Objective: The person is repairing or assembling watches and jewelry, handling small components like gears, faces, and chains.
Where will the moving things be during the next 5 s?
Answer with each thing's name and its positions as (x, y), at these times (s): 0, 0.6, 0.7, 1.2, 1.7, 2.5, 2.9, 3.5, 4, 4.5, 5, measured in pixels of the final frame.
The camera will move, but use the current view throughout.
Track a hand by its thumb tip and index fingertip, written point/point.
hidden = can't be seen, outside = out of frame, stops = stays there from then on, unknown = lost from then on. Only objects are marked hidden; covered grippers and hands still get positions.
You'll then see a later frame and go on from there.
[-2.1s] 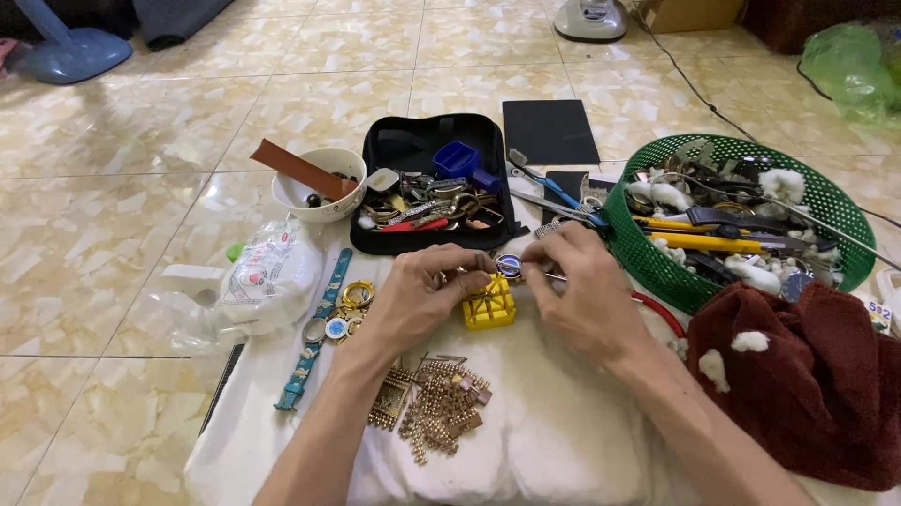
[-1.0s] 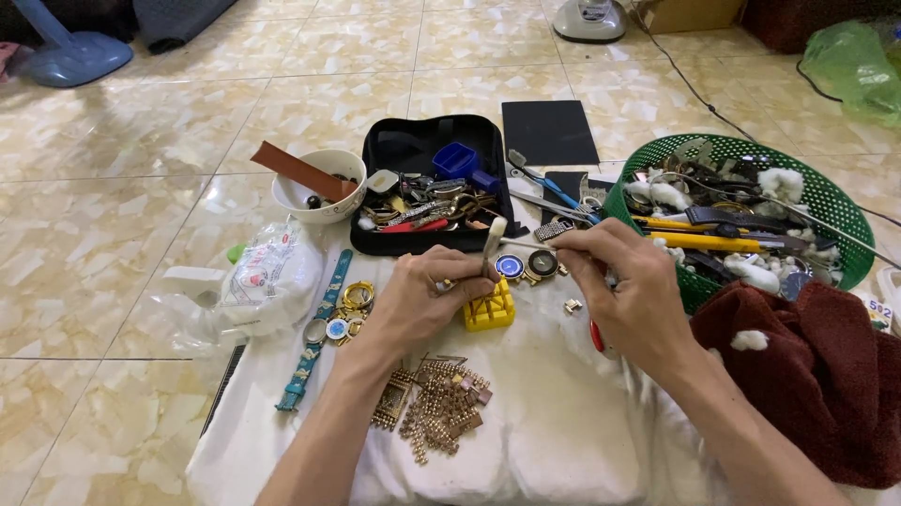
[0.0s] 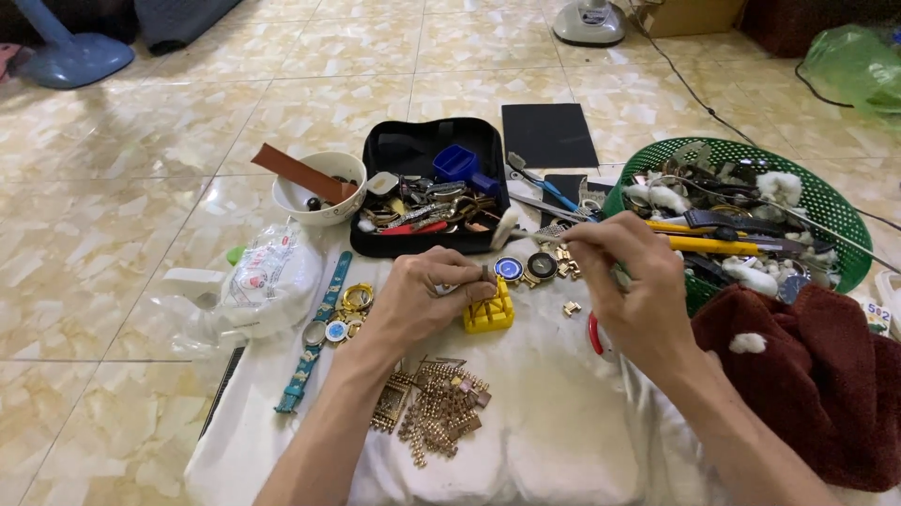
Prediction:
small watchmaker's hammer: (546, 238) (534, 251) (545, 234) (543, 244) (527, 255) (536, 260) (565, 280) stops
yellow watch band holder block: (487, 306) (487, 306) (487, 306) (487, 306) (487, 306) (487, 306) (487, 304) (481, 301) (482, 301) (502, 286) (487, 294)
thin metal pin punch: (484, 273) (484, 273) (484, 274) (485, 276) (484, 279) (483, 277) (480, 273) (471, 260) (458, 245) (443, 238) (444, 238)
left hand: (491, 292)/(494, 282) (489, 292)/(495, 282) (490, 290)/(495, 283) (492, 294)/(495, 283) (491, 293)/(492, 282) (495, 294)/(493, 281) (493, 292)/(492, 278) (485, 287)/(484, 274) (479, 267)/(477, 256) (462, 256)/(458, 243) (460, 256)/(458, 246)
right hand: (570, 243)/(555, 240) (559, 253)/(549, 251) (576, 239)/(563, 239) (568, 249)/(554, 250) (556, 256)/(543, 257) (560, 264)/(546, 259) (490, 325)/(493, 268) (487, 327)/(487, 274) (486, 329)/(485, 274) (509, 319)/(512, 261) (494, 330)/(496, 274)

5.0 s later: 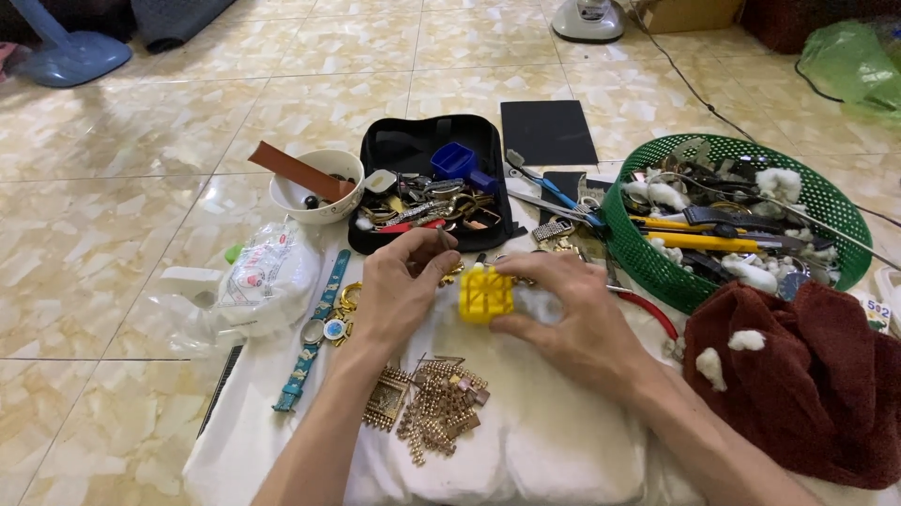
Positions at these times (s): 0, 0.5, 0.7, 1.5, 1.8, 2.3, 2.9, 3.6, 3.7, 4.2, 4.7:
yellow watch band holder block: (486, 295) (527, 279) (516, 271) (539, 284) (521, 289) (479, 302) (480, 316) stops
thin metal pin punch: (443, 239) (443, 241) (426, 230) (380, 222) (397, 224) (414, 228) (425, 235) (432, 231) (437, 233) (461, 245) (464, 249)
gold watch band segment: hidden hidden hidden hidden (411, 251) (428, 260) (436, 274) (435, 269) (444, 272) (469, 299) (473, 301)
left hand: (459, 257)/(457, 246) (458, 259)/(458, 247) (440, 243)/(440, 231) (397, 234)/(394, 226) (410, 239)/(411, 230) (433, 241)/(432, 232) (441, 250)/(436, 244) (443, 245)/(439, 236) (452, 247)/(446, 237) (474, 266)/(467, 259) (477, 269)/(471, 261)
right hand: (493, 331)/(495, 275) (506, 304)/(496, 285) (485, 298)/(482, 296) (409, 297)/(418, 300) (492, 296)/(486, 253) (458, 306)/(453, 270) (447, 276)/(447, 276) (438, 274)/(444, 268) (449, 272)/(452, 270) (483, 306)/(480, 303) (490, 310)/(484, 303)

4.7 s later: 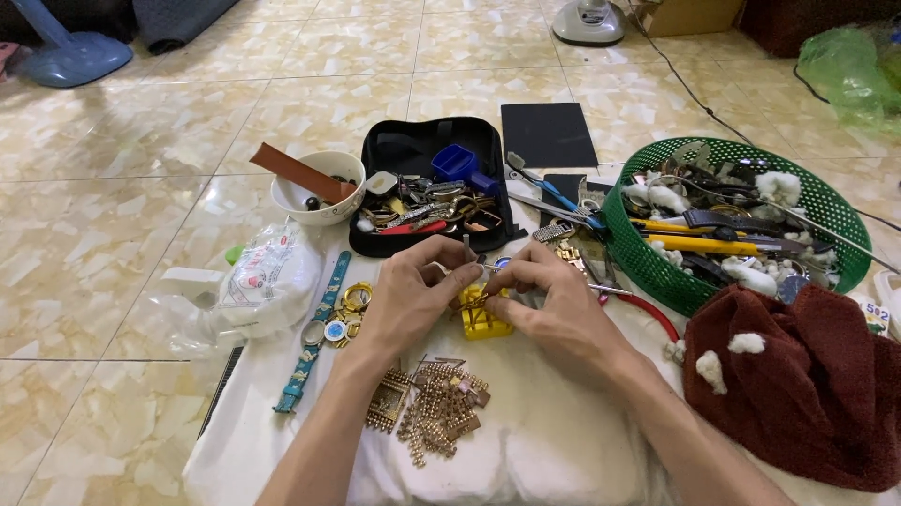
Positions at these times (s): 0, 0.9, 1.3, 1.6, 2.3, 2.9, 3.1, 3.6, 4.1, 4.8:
thin metal pin punch: (466, 249) (481, 265) stops
left hand: (479, 269)/(473, 261) (488, 279)/(485, 276) (484, 280)/(487, 280) (487, 281)/(487, 277) (489, 282)/(485, 279) (485, 278)/(486, 274) (484, 277)/(484, 276) (487, 276)/(484, 275) (485, 277)/(486, 269) (489, 279)/(491, 268)
right hand: (492, 310)/(486, 303) (517, 310)/(499, 308) (518, 309)/(499, 306) (517, 312)/(498, 309) (508, 323)/(491, 298) (487, 326)/(487, 277) stops

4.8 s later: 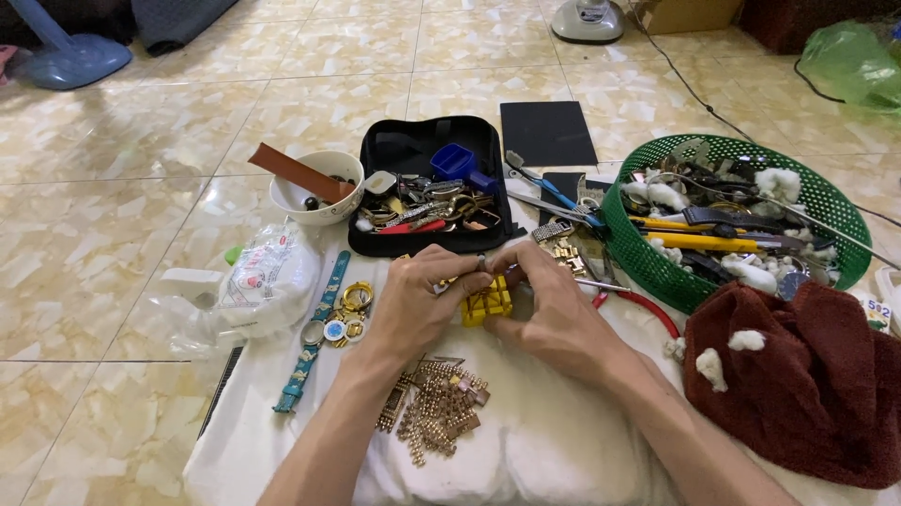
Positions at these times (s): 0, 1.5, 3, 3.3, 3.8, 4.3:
small watchmaker's hammer: (584, 281) (539, 241) (547, 230) (534, 245) (549, 225) (546, 234)
right hand: (489, 322)/(484, 267) (584, 260)/(568, 254) (593, 242)/(581, 237) (586, 255)/(572, 249) (594, 247)/(580, 238) (584, 251)/(574, 241)

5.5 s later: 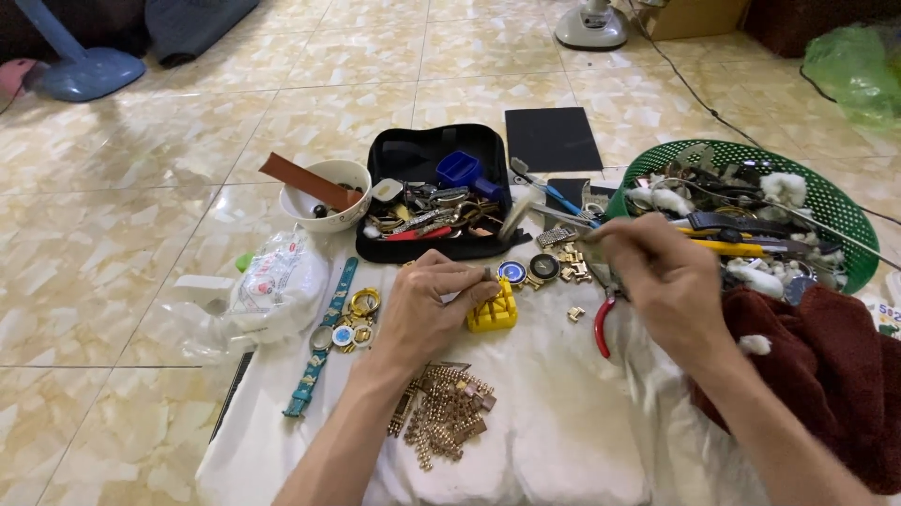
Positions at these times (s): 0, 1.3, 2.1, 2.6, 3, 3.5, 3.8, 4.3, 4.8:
small watchmaker's hammer: (558, 224) (534, 253) (544, 233) (528, 258) (532, 253) (537, 251) (565, 218) (545, 241) (555, 234)
right hand: (602, 239)/(587, 234) (584, 263)/(571, 254) (594, 244)/(582, 240) (579, 268)/(567, 257) (580, 260)/(571, 252) (587, 254)/(577, 250) (613, 247)/(602, 231) (595, 254)/(581, 243) (602, 252)/(591, 237)

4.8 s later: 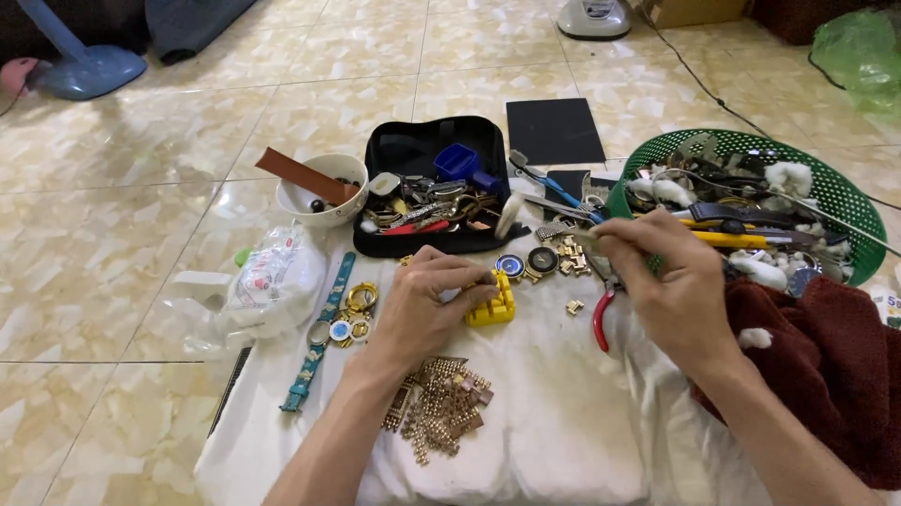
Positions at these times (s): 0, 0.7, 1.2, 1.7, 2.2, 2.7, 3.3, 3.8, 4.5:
small watchmaker's hammer: (553, 228) (523, 265) (572, 274) stops
yellow watch band holder block: (490, 301) (490, 301) (490, 301) (490, 301) (481, 298) (476, 296) (468, 306) stops
thin metal pin punch: (489, 278) (453, 237) (440, 230) (395, 212) (377, 219) (396, 217) (441, 229) (427, 225) (426, 228)
gold watch band segment: (484, 301) (462, 274) (456, 261) (442, 255) (428, 250) (413, 245) (458, 262) (446, 267) (448, 253)
left hand: (492, 294)/(494, 272) (475, 258)/(471, 240) (460, 239)/(458, 230) (419, 218)/(421, 213) (401, 222)/(396, 216) (416, 230)/(411, 222) (463, 245)/(465, 235) (443, 232)/(451, 238) (448, 242)/(439, 235)
right hand: (604, 246)/(592, 231) (547, 275)/(541, 261) (466, 278)/(465, 275) (465, 275)/(465, 283) (411, 309)/(413, 303) (469, 313)/(464, 266) (472, 276)/(473, 257) (457, 273)/(457, 269) (454, 255)/(448, 247)

